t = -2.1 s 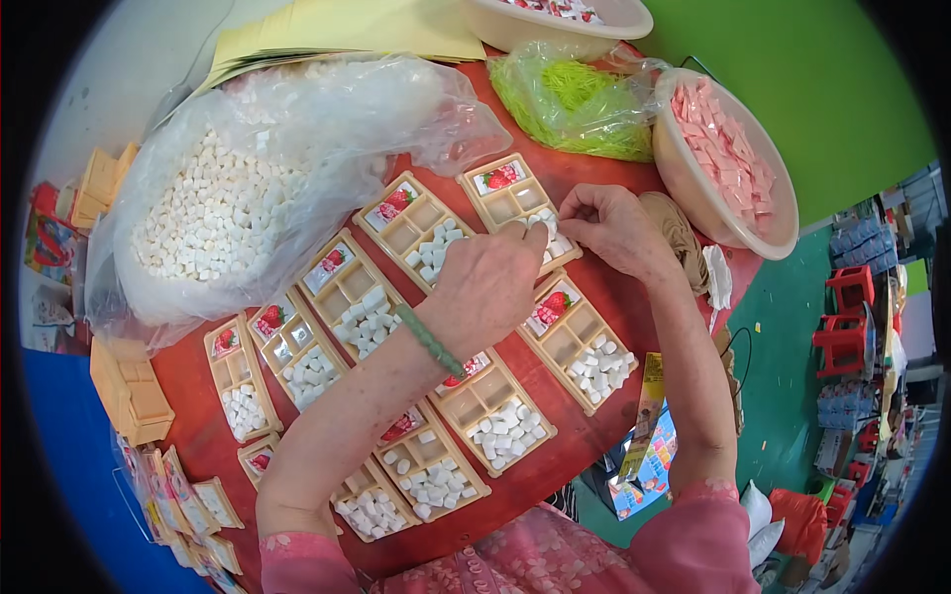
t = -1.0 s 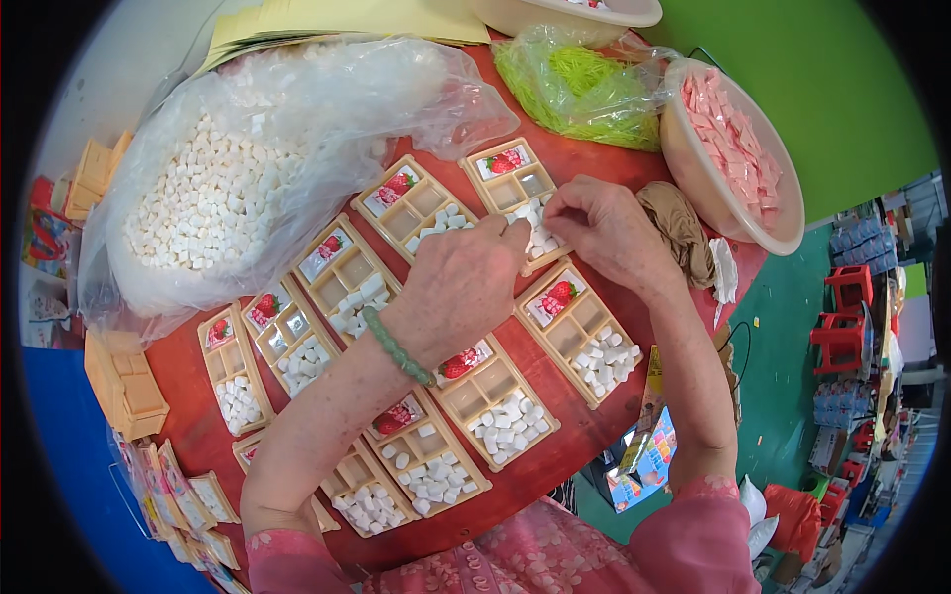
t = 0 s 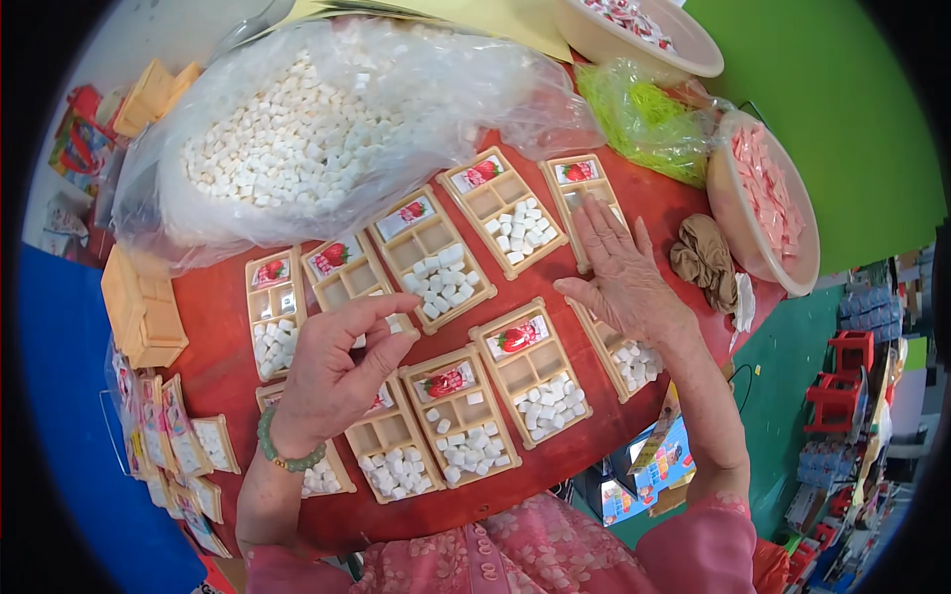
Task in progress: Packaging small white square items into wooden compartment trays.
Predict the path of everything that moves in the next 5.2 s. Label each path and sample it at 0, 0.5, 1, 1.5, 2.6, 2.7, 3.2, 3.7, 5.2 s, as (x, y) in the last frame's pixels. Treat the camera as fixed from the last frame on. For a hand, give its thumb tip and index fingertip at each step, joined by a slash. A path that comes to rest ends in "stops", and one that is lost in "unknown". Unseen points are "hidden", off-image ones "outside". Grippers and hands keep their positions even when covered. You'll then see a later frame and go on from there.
small white marshmallow: hidden hidden hidden (360, 414) (498, 225) (497, 224) (497, 226) (510, 236) hidden
left hand: (405, 343)/(410, 309) (368, 428)/(374, 394) (376, 441)/(384, 409) (326, 400)/(386, 366) (411, 508)/(423, 414) (411, 508)/(423, 418) (413, 499)/(427, 421) (414, 499)/(427, 430) (415, 499)/(431, 431)
right hand: (557, 289)/(581, 207) (524, 281)/(528, 205) unknown

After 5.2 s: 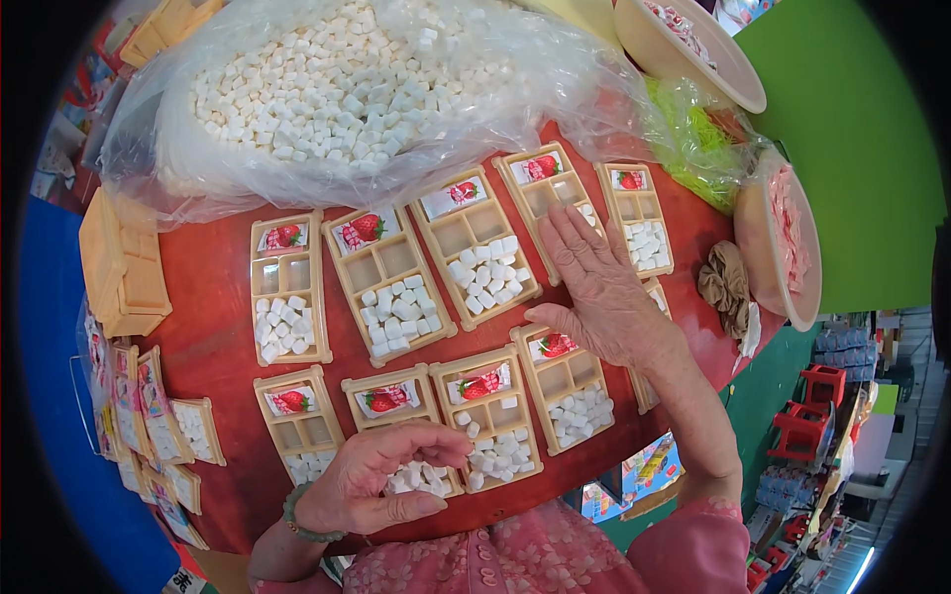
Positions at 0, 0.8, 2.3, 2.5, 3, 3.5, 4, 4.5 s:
right hand: (529, 315)/(541, 219) (571, 303)/(582, 227) (593, 250)/(593, 246) (587, 254)/(591, 248) (573, 254)/(579, 248) (587, 264)/(579, 230) (568, 321)/(572, 249) (593, 197)/(586, 165)

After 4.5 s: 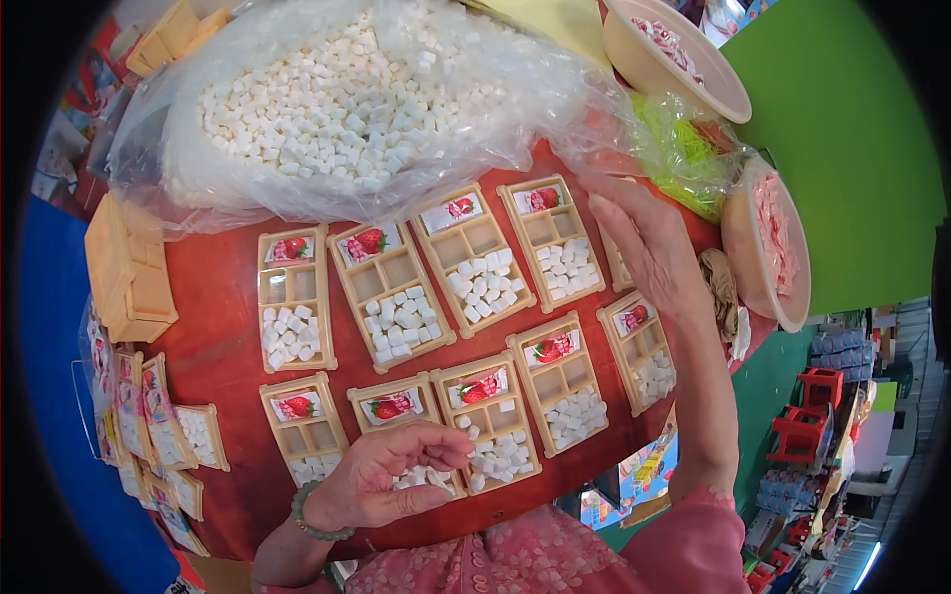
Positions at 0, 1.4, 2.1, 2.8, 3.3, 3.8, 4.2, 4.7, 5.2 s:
small white marshmallow: hidden (473, 102) (570, 244) (568, 245) (568, 243) hidden hidden hidden hidden
right hand: (588, 213)/(582, 182) (483, 112)/(476, 100) (577, 246)/(568, 238) (578, 242)/(580, 246) (572, 240)/(576, 238) (579, 275)/(575, 230) (546, 338)/(560, 241) (534, 275)/(534, 214) (427, 147)/(427, 143)

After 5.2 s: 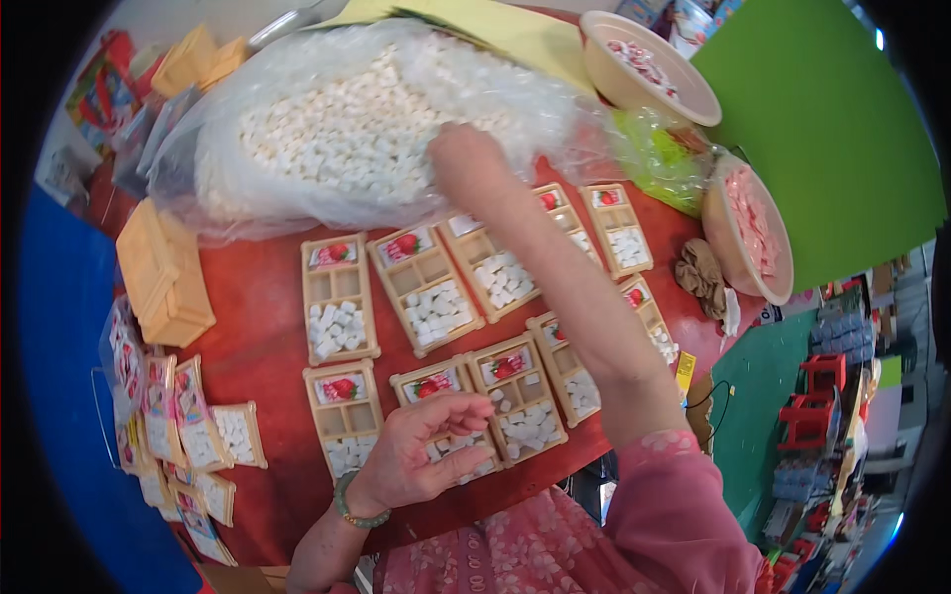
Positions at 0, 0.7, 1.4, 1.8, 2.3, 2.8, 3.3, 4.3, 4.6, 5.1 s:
small white marshmallow: hidden (600, 213) (564, 247) (567, 248) (567, 251) (572, 249) hidden hidden hidden hidden
left hand: (484, 457)/(491, 405) (482, 458)/(489, 408) (480, 461)/(486, 409) (481, 459)/(489, 410) (482, 461)/(489, 410) (481, 462)/(489, 410) (486, 462)/(492, 410) (497, 457)/(504, 410) (503, 456)/(504, 408) (464, 407)/(461, 355)
right hand: (444, 166)/(444, 163) (599, 216)/(601, 213) (571, 254)/(569, 251) (576, 253)/(575, 247) (577, 256)/(577, 251) (584, 255)/(582, 247) unknown

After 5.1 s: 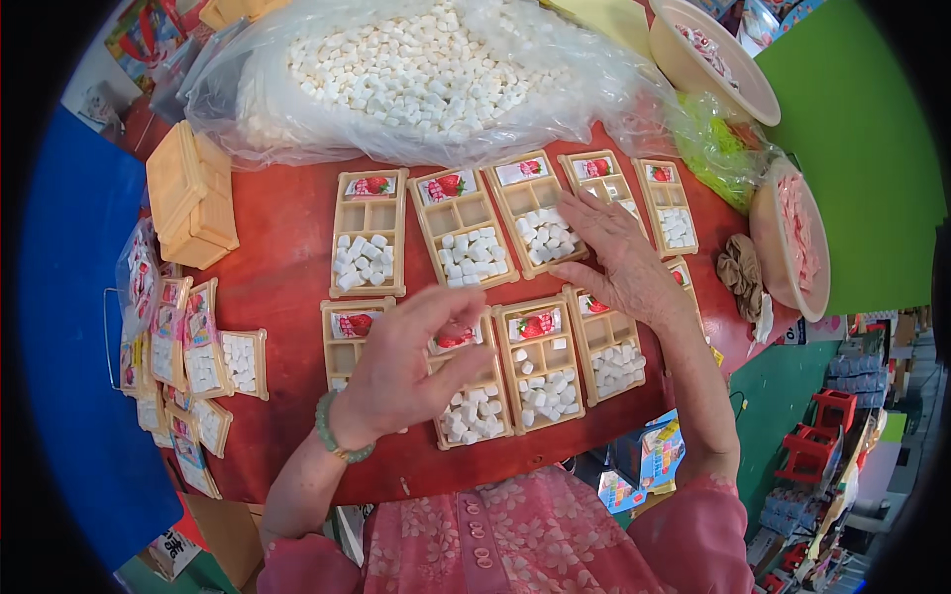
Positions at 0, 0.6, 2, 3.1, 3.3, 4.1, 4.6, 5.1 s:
small white marshmallow: hidden hidden hidden hidden hidden hidden (522, 234) (547, 217)
left hand: (481, 361)/(486, 306) (538, 274)/(546, 207) (528, 283)/(543, 212) (526, 275)/(542, 189) (521, 273)/(540, 187) (523, 272)/(545, 178) (513, 268)/(531, 177) (519, 267)/(527, 173)
right hand: (559, 269)/(564, 204) (568, 277)/(573, 239) (554, 288)/(569, 218) (553, 248)/(552, 229) (553, 247)/(552, 230) (537, 249)/(525, 237) (541, 239)/(525, 214) (525, 223)/(519, 207)

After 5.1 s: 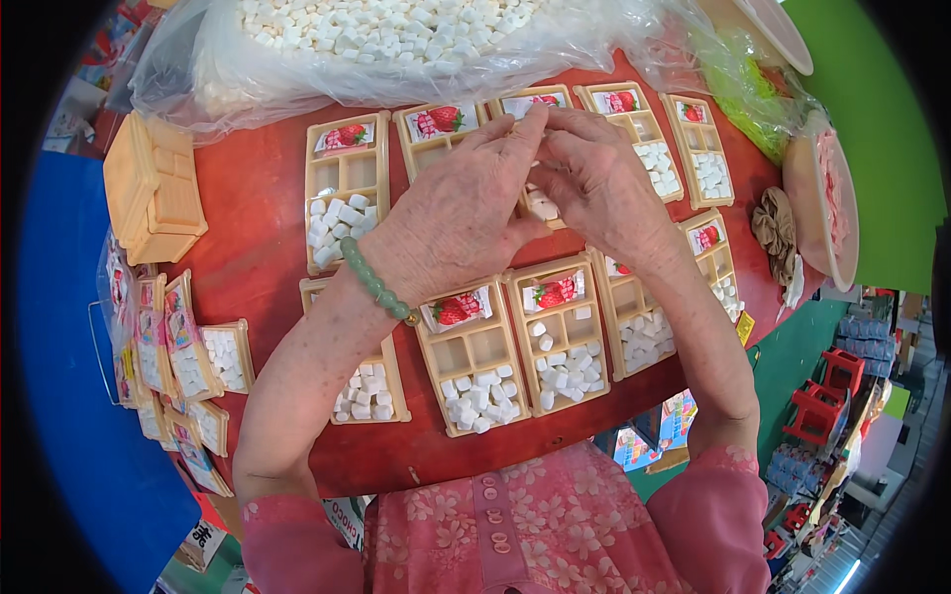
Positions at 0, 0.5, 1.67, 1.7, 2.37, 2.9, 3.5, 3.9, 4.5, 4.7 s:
small white marshmallow: (563, 160) (591, 141) (572, 193) (571, 194) hidden hidden hidden hidden hidden hidden
left hand: (532, 220)/(537, 107) (538, 232)/(549, 149) (536, 268)/(556, 204) (534, 268)/(555, 205) (536, 246)/(551, 195) (528, 242)/(551, 193) (522, 242)/(547, 195) (521, 243)/(546, 197) (542, 269)/(562, 169) (554, 286)/(560, 180)
right hand: (536, 167)/(528, 148) (591, 146)/(585, 132) (586, 198)/(583, 187) (585, 199)/(583, 189) (580, 213)/(576, 201) (571, 219)/(570, 208) (575, 212)/(572, 199) (579, 218)/(572, 204) (629, 202)/(612, 180) (600, 247)/(578, 202)

